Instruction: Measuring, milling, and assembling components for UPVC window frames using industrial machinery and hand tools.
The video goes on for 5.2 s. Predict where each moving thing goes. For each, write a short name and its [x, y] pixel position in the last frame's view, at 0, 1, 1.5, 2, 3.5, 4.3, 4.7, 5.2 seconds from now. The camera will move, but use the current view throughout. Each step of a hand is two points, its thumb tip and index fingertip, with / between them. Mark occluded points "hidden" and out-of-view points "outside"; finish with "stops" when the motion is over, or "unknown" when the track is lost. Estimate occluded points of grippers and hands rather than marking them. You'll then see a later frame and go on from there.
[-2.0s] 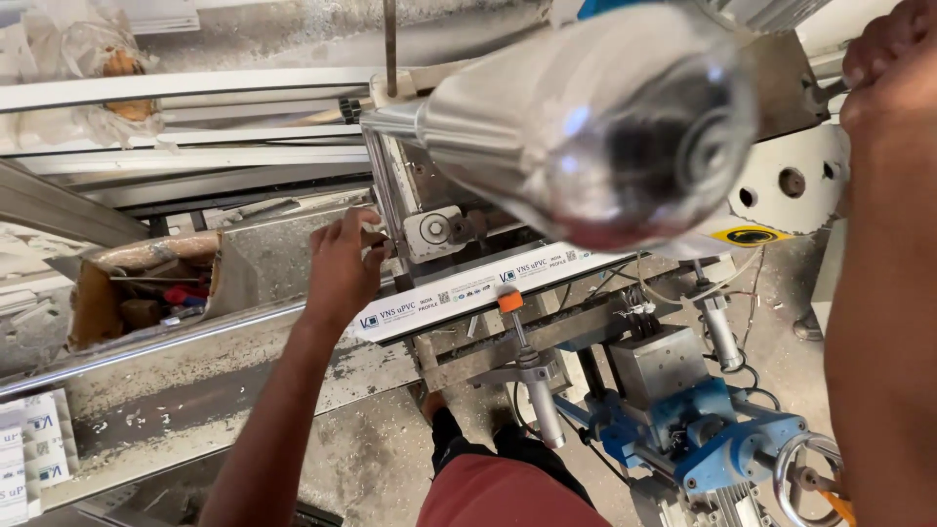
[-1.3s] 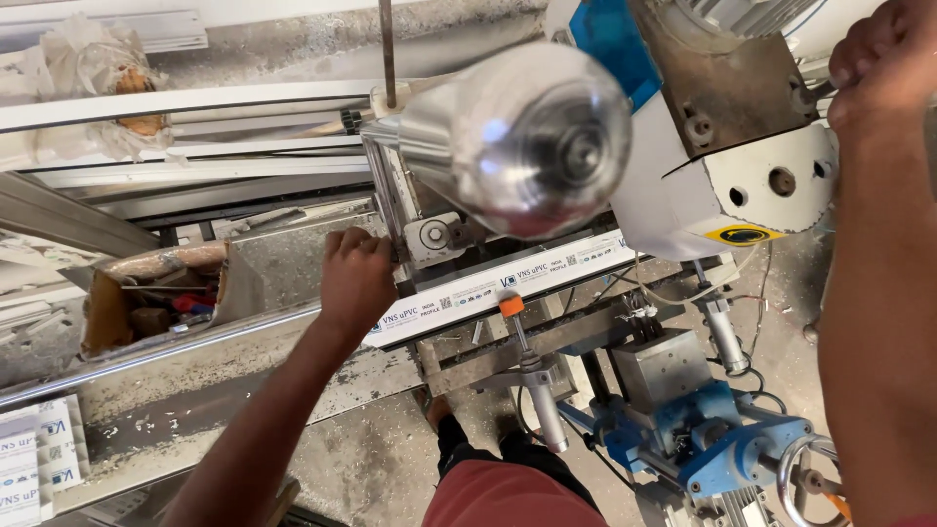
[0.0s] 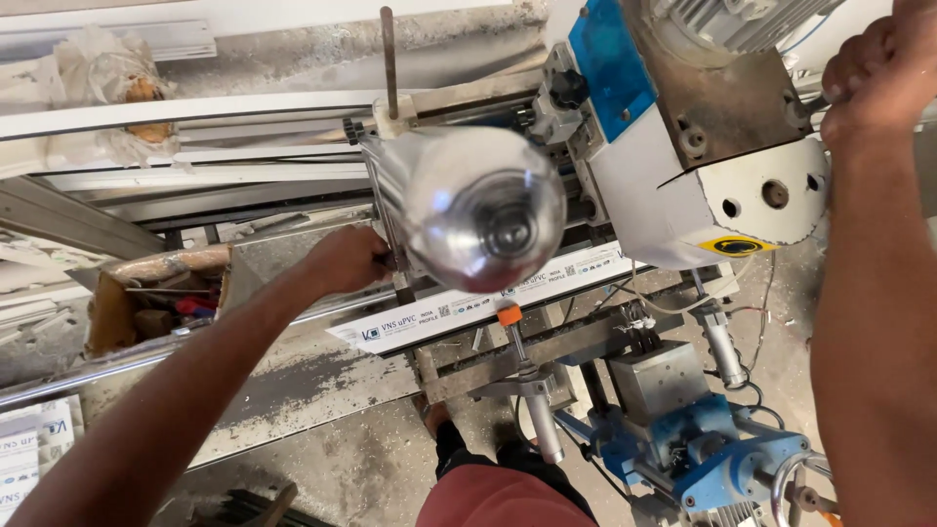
large steel open-ended wrench: hidden hidden [162, 314] [90, 311] [354, 278] [377, 283] [378, 274] [376, 351]
left hand: [389, 279]/[388, 274] [293, 423]/[292, 410] [189, 340]/[187, 323] [80, 312]/[77, 299] [324, 330]/[336, 318] [363, 316]/[360, 269] [362, 316]/[363, 272] [367, 364]/[378, 327]
right hand: [915, 8]/[895, 65] outside/[831, 21] unknown

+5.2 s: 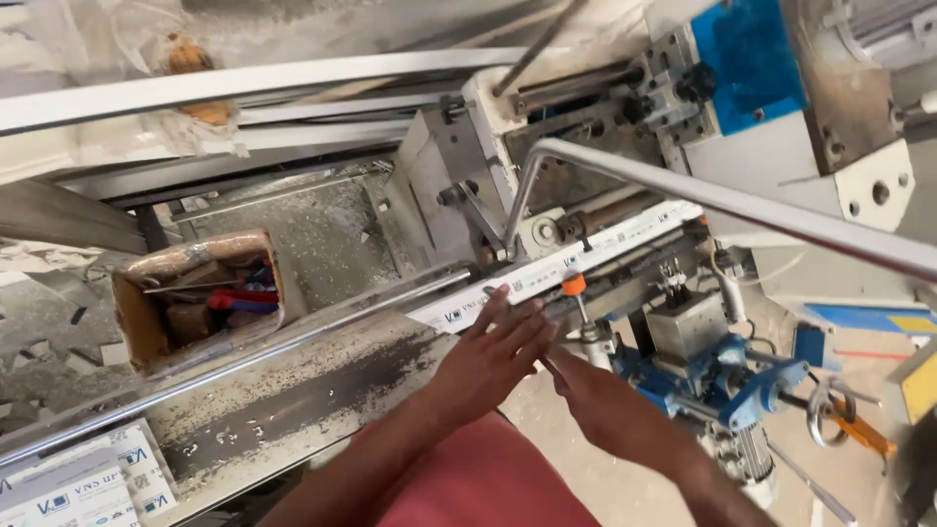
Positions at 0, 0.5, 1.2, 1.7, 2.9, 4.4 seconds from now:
large steel open-ended wrench: [527, 334] [514, 344] [518, 261] [515, 265] [102, 261] [192, 275]
left hand: [527, 348]/[540, 313] [531, 367]/[542, 374] [484, 286]/[481, 266] [483, 281]/[482, 253] [114, 249]/[113, 236] [195, 314]/[168, 302]
right hand: [571, 381]/[552, 324] [524, 363]/[526, 314] [550, 298]/[523, 255] [531, 310]/[516, 266] [419, 381]/[406, 336] [547, 473]/[542, 467]

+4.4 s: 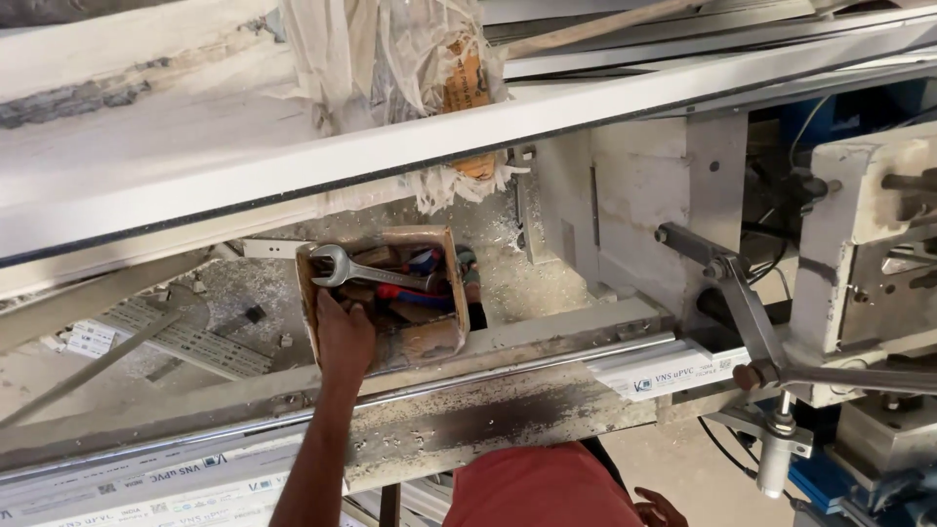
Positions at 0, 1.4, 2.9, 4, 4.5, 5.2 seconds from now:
small steel wrench: hidden hidden [825, 449] [811, 457] [833, 444] [718, 517]
left hand: [365, 305]/[341, 286] [322, 320]/[325, 328] [599, 399]/[615, 386] [613, 395]/[621, 381] [619, 407]/[630, 399] [689, 510]/[703, 476]
right hand: [645, 499]/[638, 486] [658, 461]/[651, 435] [871, 516]/[862, 468] outside/[858, 496] [895, 494]/[872, 460] [722, 510]/[753, 498]

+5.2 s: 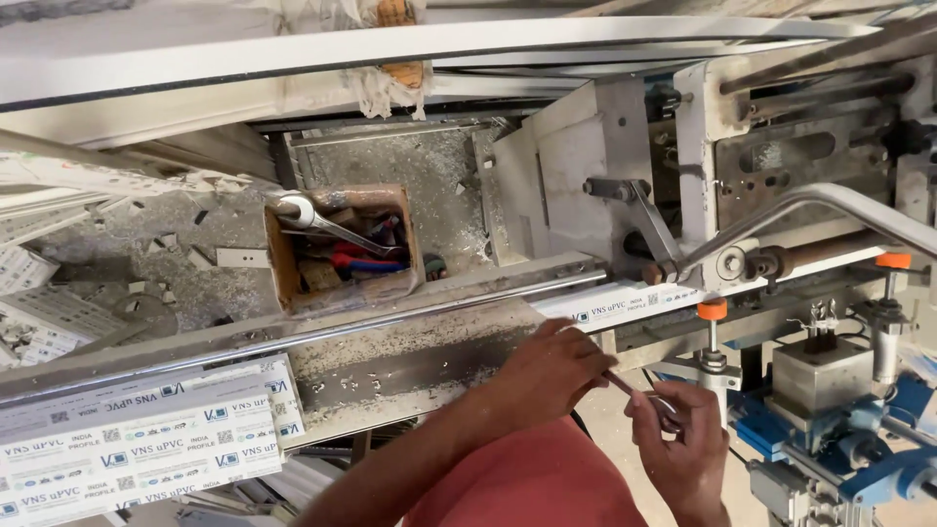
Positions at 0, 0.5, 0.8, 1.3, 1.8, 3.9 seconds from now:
small steel wrench: [635, 395] [717, 336] [681, 307] [669, 299] [544, 356] hidden
left hand: [606, 382]/[617, 352] [613, 433]/[621, 412] [583, 412]/[589, 387] [591, 399]/[594, 379] [562, 367]/[567, 349] [298, 280]/[313, 265]
right hand: [643, 398]/[667, 382] [705, 348]/[696, 345] [689, 314]/[699, 320] [670, 318]/[675, 324] [558, 379]/[565, 364] unknown

